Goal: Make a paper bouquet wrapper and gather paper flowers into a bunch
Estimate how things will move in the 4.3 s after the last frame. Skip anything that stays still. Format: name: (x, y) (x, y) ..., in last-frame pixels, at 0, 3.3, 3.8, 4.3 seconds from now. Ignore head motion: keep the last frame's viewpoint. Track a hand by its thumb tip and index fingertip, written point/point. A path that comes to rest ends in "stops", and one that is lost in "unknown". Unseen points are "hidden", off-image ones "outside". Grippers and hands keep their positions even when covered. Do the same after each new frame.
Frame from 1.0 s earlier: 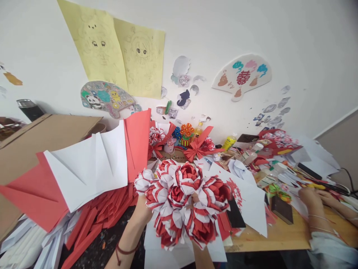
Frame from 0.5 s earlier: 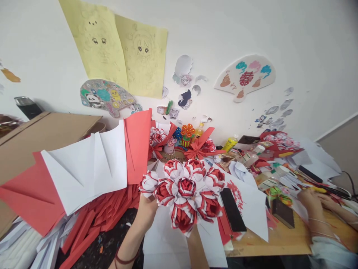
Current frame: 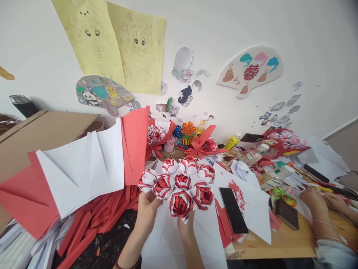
bunch of red and white paper flowers: (183, 187) hidden hidden (244, 200)
single red and white paper flower: (148, 180) hidden hidden (177, 181)
left hand: (167, 195)/(163, 192) (183, 223)/(204, 215) (210, 217)/(220, 194) (181, 185)/(178, 173)

